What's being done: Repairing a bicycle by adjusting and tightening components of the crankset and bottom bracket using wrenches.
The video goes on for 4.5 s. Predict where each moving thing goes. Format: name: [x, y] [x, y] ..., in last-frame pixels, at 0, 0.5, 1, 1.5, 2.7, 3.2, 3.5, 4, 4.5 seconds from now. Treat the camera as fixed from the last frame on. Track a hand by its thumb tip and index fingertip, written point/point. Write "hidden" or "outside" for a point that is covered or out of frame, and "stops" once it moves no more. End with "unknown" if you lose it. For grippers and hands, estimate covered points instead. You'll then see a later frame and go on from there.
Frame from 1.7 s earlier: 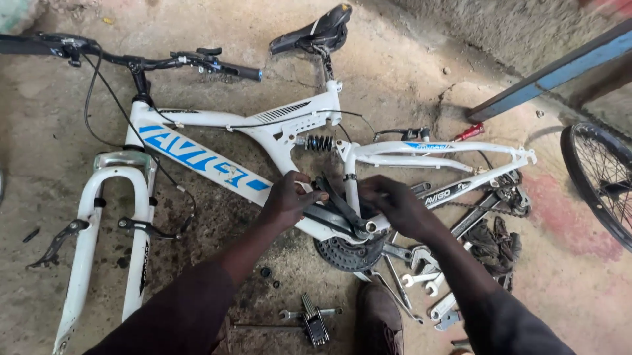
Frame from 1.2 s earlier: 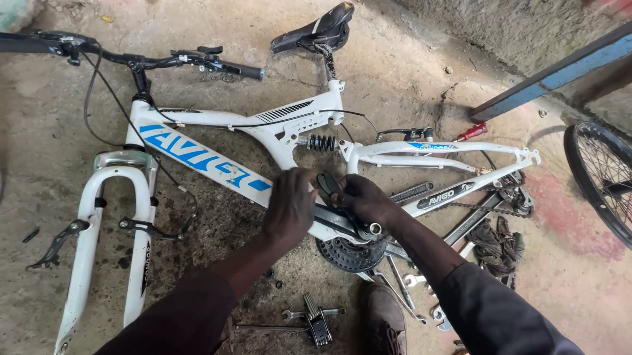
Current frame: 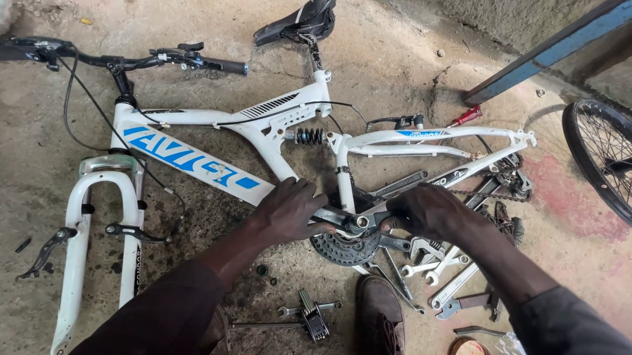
black-handled crank wrench: [391, 210] [386, 214] [379, 250] [355, 256] [360, 266] [366, 269] stops
dark metal crank arm: [322, 213] [322, 216] [321, 216] [321, 218] [315, 250] [313, 261] [320, 257] stops
left hand: [329, 231]/[316, 204] [330, 232]/[310, 209] [332, 233]/[308, 208] [334, 233]/[309, 208] [324, 252]/[308, 264] [323, 255]/[312, 275] [331, 244]/[321, 273] [332, 244]/[320, 272] [334, 250]/[321, 275]
right hand: [394, 219]/[393, 224] [381, 226]/[396, 227] [365, 245]/[376, 272] [357, 244]/[349, 262] [357, 243]/[347, 271] [355, 245]/[357, 280] [356, 246]/[352, 282] [361, 243]/[365, 280] [360, 244]/[377, 269]

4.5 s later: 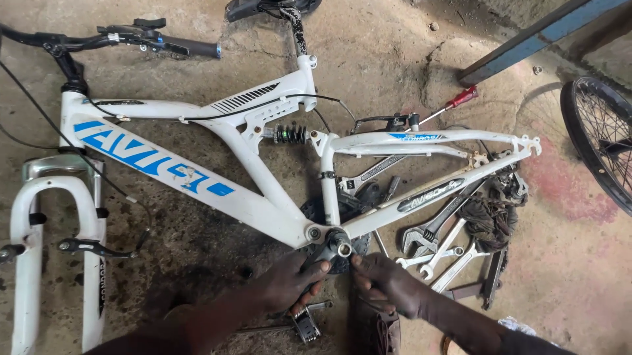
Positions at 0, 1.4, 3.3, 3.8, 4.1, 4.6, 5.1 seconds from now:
black-handled crank wrench: [362, 279] [361, 274] [318, 262] [322, 197] [315, 264] [346, 179] [302, 250]
dark metal crank arm: [316, 270] [308, 303] [292, 296] stops
left hand: [327, 263]/[313, 291] [335, 247]/[330, 232] [312, 276]/[311, 289] [308, 142]/[316, 142] [304, 260]/[314, 284] [348, 153]/[341, 151] [291, 246]/[291, 276]
right hand: [356, 256]/[375, 285] [354, 260]/[359, 281] [338, 322]/[335, 321] [347, 265]/[357, 240] [307, 331]/[296, 302] [310, 265]/[337, 249] [313, 257]/[297, 263]

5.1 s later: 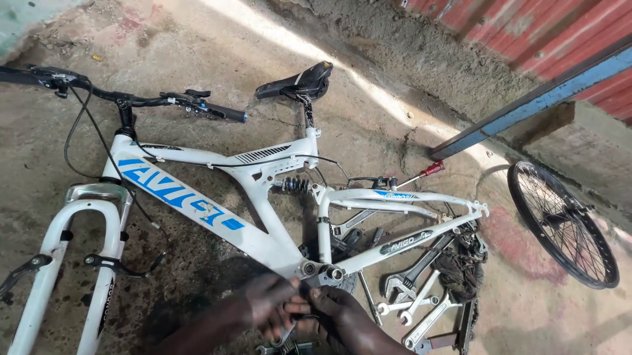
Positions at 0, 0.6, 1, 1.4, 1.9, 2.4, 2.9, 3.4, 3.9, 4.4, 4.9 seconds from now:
black-handled crank wrench: [304, 285] [330, 254] [300, 260] [330, 247] [305, 255] [338, 311] [333, 232] [305, 279] [354, 244] [355, 307] [342, 314]
left hand: [296, 279]/[293, 308] [288, 261]/[310, 229] [285, 245]/[281, 264] [343, 208]/[338, 218] [291, 240]/[291, 243] [297, 280]/[293, 297] [329, 217]/[339, 212] [292, 264]/[297, 265] [374, 220]/[371, 226] [311, 304]/[305, 305] [308, 305]/[303, 320]
right hand: [314, 292]/[298, 297] [334, 310]/[355, 312] [303, 319]/[300, 302] [361, 290]/[357, 293] [300, 306]/[310, 288] [340, 318]/[332, 303] [313, 274]/[324, 267] [311, 287]/[294, 292] [328, 279]/[359, 281] [344, 303]/[341, 302] [346, 293]/[337, 311]

